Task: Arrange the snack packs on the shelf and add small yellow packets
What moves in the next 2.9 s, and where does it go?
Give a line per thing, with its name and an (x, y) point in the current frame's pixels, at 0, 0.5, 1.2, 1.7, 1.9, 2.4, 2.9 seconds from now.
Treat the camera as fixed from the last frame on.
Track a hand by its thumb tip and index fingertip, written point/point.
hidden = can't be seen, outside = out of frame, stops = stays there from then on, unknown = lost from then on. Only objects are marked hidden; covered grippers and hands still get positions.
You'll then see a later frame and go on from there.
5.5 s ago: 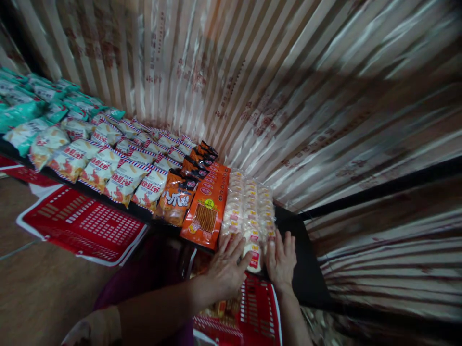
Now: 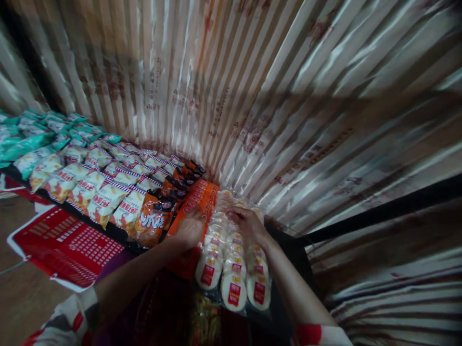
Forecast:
left hand: (200, 227)/(206, 220) (208, 224)/(211, 215) (218, 236)/(219, 223) (219, 236)/(215, 219) (220, 238)/(215, 220) stops
right hand: (227, 214)/(223, 214) (224, 189)/(219, 190) (217, 188)/(214, 190) (216, 192)/(214, 193) (215, 195)/(215, 195) stops

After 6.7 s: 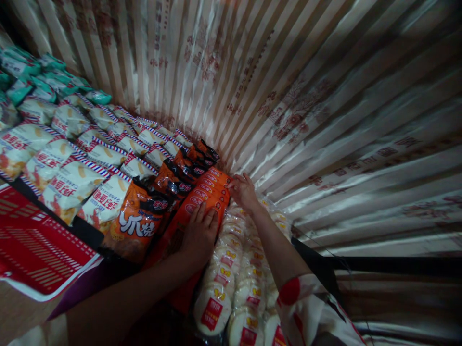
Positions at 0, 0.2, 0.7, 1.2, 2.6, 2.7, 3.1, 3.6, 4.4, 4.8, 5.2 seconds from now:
left hand: (214, 229)/(217, 214) (214, 229)/(217, 214) (214, 229)/(219, 216) (213, 231)/(217, 218) (217, 231)/(217, 216) (217, 231)/(217, 216) (217, 229)/(218, 215) (218, 224)/(220, 208) (222, 211)/(222, 200) stops

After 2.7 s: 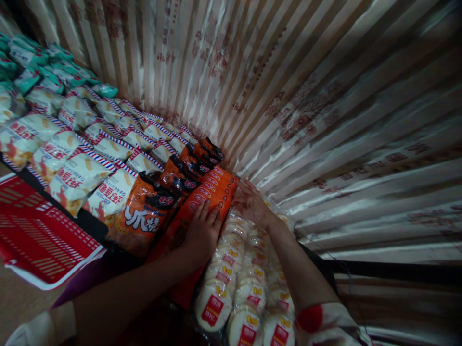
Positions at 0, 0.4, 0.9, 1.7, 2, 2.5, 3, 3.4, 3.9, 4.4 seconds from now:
left hand: (219, 229)/(220, 214) (220, 227)/(221, 214) (221, 222)/(223, 207) (225, 210)/(225, 199) (224, 211)/(225, 199) (224, 211)/(225, 199) (222, 211)/(224, 201) (216, 216)/(221, 206) stops

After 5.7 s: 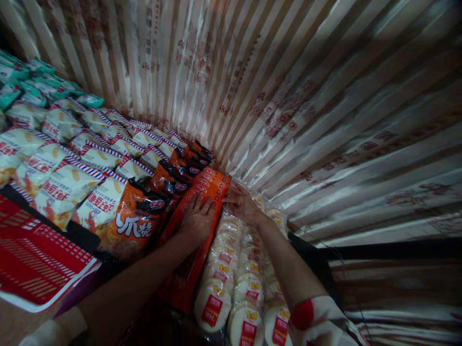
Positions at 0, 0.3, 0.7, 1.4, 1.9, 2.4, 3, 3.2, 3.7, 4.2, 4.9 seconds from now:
left hand: (210, 218)/(214, 205) (211, 217)/(214, 205) (213, 221)/(215, 208) (214, 224)/(216, 212) (214, 226)/(216, 213) (214, 225)/(215, 213) (214, 225)/(216, 213) (214, 224)/(216, 212) (214, 224)/(217, 211) (208, 232)/(213, 217) (205, 237)/(208, 221)

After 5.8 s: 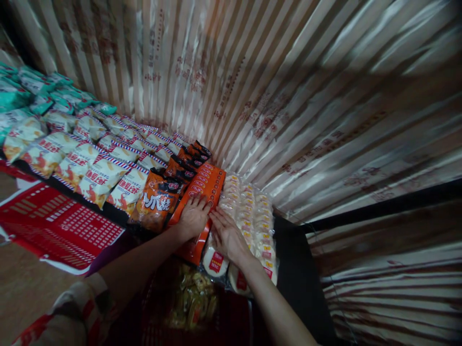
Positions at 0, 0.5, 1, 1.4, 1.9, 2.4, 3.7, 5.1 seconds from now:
right hand: (215, 231)/(207, 215) (220, 232)/(210, 218) (222, 215)/(215, 202) (215, 198)/(212, 193) (216, 193)/(213, 199) (215, 193)/(211, 198) (213, 193)/(210, 200) (231, 192)/(225, 191)

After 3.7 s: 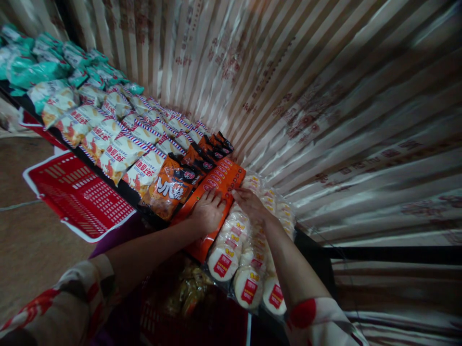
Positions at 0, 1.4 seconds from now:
right hand: (231, 191)/(225, 198) (252, 193)/(244, 191)

